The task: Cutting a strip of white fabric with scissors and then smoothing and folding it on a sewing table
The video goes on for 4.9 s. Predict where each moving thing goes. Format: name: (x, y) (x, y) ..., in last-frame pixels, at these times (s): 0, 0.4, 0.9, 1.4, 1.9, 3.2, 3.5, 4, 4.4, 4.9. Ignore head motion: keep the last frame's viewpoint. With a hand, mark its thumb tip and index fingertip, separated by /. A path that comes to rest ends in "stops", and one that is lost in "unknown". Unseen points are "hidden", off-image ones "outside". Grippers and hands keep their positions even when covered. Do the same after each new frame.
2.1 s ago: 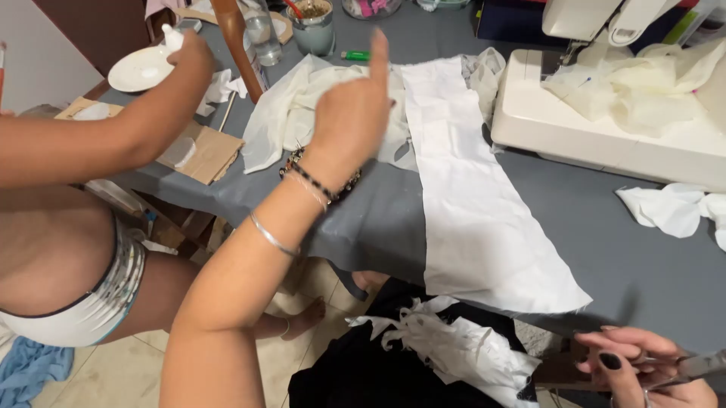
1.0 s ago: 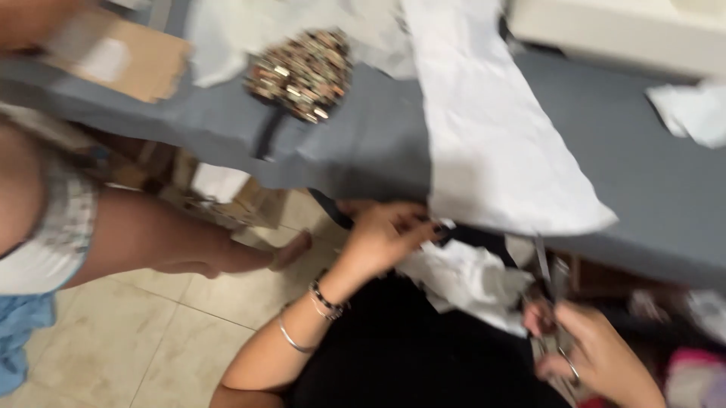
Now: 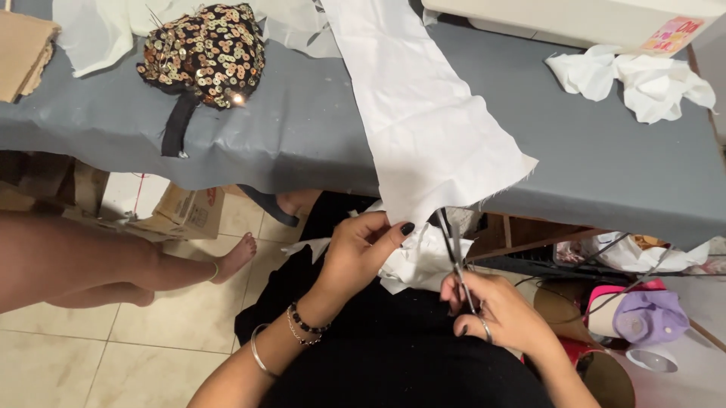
metal scissors: (459, 272) (429, 282) (416, 273) (415, 268) (415, 274) (420, 278) (421, 279) (422, 267) stops
left hand: (407, 228)/(380, 251) (385, 233)/(385, 250) (393, 235)/(391, 248) (392, 242)/(388, 251) (392, 241)/(391, 254) (396, 244)/(392, 262) (398, 242)/(393, 253) (398, 227)/(395, 245) (399, 231)/(397, 246) (401, 233)/(399, 246)
right hand: (446, 327)/(447, 300) (422, 332)/(429, 306) (408, 331)/(412, 297) (419, 318)/(414, 307) (408, 335)/(410, 303) (414, 334)/(428, 317) (416, 333)/(429, 318) (416, 330)/(424, 304) (416, 323)/(426, 302) (413, 325)/(431, 314)

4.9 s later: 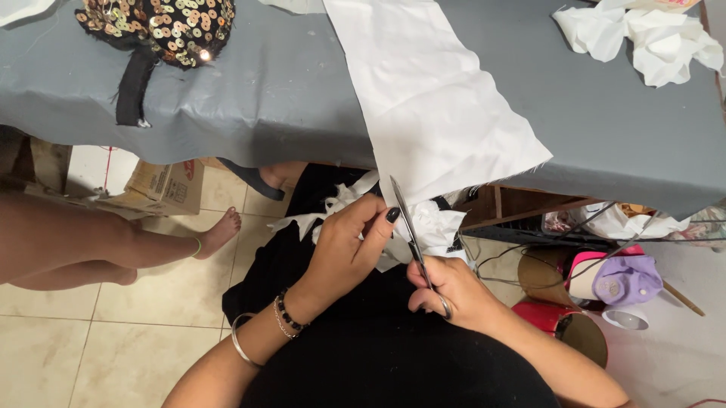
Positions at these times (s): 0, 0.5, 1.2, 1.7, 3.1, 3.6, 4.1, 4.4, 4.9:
long white fabric piece: (414, 74) (417, 75) (402, 65) (418, 65) (389, 31) (389, 27) (397, 31) (418, 49) (427, 77)
metal scissors: (415, 247) (413, 245) (407, 228) (407, 231) hidden hidden (404, 211) (420, 235) (427, 238)
left hand: (392, 212)/(389, 225) (387, 192)/(389, 201) (380, 202)/(377, 215) (384, 204)/(385, 205) (376, 192)/(376, 195) (376, 189)/(376, 189) (382, 189)/(383, 189) (388, 198)/(390, 196) (400, 192)/(400, 199)
right hand: (404, 305)/(422, 292) (408, 304)/(419, 283) (407, 272)/(414, 271) (407, 280)/(410, 270) unknown

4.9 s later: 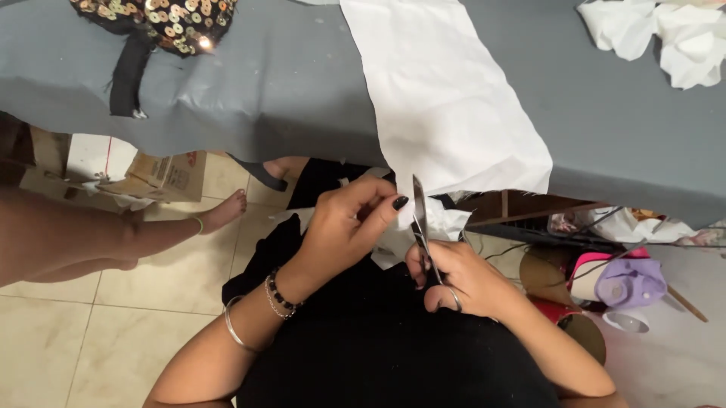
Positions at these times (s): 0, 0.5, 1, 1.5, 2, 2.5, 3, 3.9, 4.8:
long white fabric piece: (431, 74) (431, 66) (426, 64) (425, 68) (429, 70) (429, 66) (431, 60) (424, 61) (418, 64)
metal scissors: (424, 244) (413, 229) (416, 234) (413, 233) (414, 235) (420, 233) (423, 230) (420, 222) (420, 210)
left hand: (398, 197)/(397, 204) (393, 212)/(389, 217) (397, 203)/(393, 215) (398, 208)/(388, 217) (399, 209)/(392, 219) (402, 215)/(400, 222) (404, 217)/(399, 224) (399, 228)/(392, 239) (407, 244)/(408, 249)
right hand: (427, 312)/(412, 271) (405, 292)/(404, 258) (414, 300)/(410, 267) (408, 297)/(404, 265) (405, 293)/(411, 269) (413, 282)/(427, 275) (414, 285)/(425, 269) (409, 281)/(427, 268) (413, 268)/(421, 253)

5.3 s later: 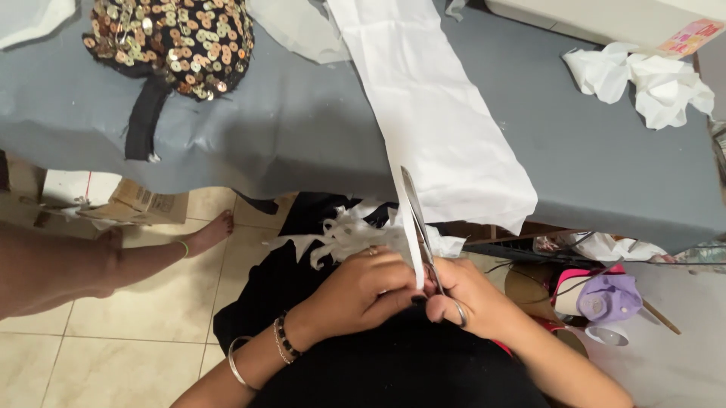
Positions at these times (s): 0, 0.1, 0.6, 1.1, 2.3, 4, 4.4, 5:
long white fabric piece: (420, 100) (417, 97) (412, 75) (405, 67) (394, 66) (400, 65) stops
metal scissors: (425, 244) (425, 237) (429, 237) (431, 240) (428, 226) (427, 236) hidden hidden
thin white fabric offcut: (413, 244) (414, 242) (418, 238) (414, 235) (414, 232) (399, 248) (436, 258) hidden
left hand: (421, 296)/(421, 295) (421, 298)/(415, 297) (426, 303)/(430, 300) (422, 297)/(415, 299) (415, 301)/(411, 303) (400, 299)/(407, 299) (427, 276)/(428, 264) (480, 269)/(518, 241)
right hand: (438, 306)/(432, 292) (438, 295)/(429, 289) (435, 295)/(437, 294) (445, 286)/(450, 293) (444, 266)/(451, 273) (426, 279)/(431, 289) unknown

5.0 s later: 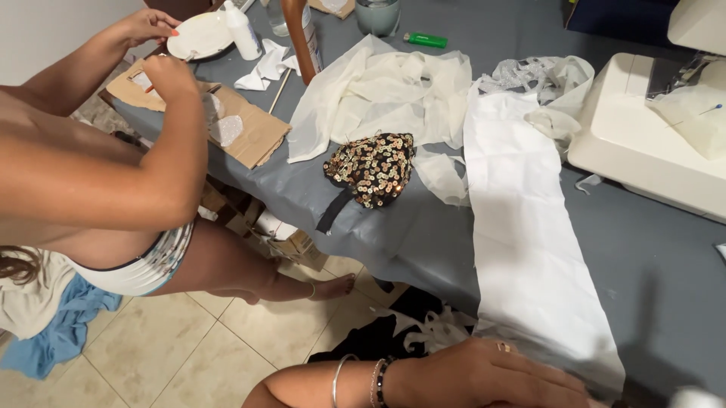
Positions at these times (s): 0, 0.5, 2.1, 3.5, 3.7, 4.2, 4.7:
long white fabric piece: (520, 221) (520, 221) (543, 295) outside outside (640, 293) (634, 249)
left hand: outside/(585, 404) (471, 347)/(482, 338) outside (615, 74)/(607, 56) (547, 83)/(540, 58) (457, 214)/(477, 182) (453, 165)/(460, 133)
right hand: (688, 276)/(672, 247) (689, 279)/(702, 252) outside outside outside outside outside

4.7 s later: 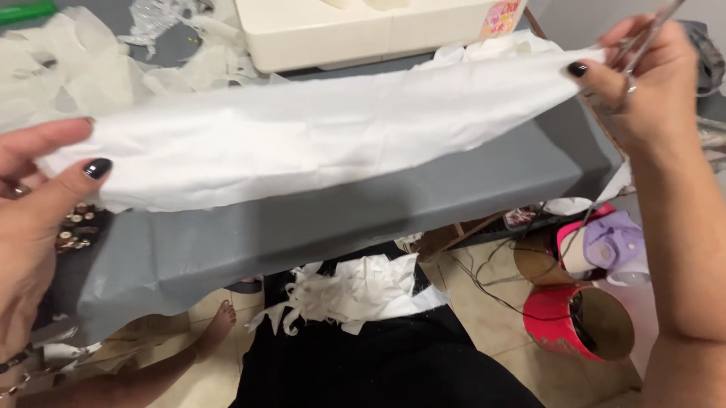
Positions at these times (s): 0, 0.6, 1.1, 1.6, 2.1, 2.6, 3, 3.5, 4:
long white fabric piece: (329, 130) (317, 92) (342, 189) (331, 182) (334, 180) (283, 183) (267, 174) (326, 170) (321, 164)
metal scissors: (641, 51) outside (586, 97) (513, 73) (411, 101) stops
sheer cream fabric scrap: (181, 82) (181, 82) (181, 82) (181, 82) (181, 82) (181, 82) (181, 82) (201, 168) hidden
left hand: (97, 163)/(78, 121) outside (132, 199)/(131, 232) (118, 189)/(104, 159) (126, 253)/(161, 228) (77, 148)/(96, 142) outside (189, 132)/(200, 136) (197, 110)/outside
right hand: (574, 67)/(606, 43) outside (555, 110)/(556, 95) (542, 115)/(539, 83) (488, 132)/(475, 119) (420, 183)/(395, 139) (186, 122)/(193, 121) (356, 171)/(336, 163) (275, 125)/(259, 109)

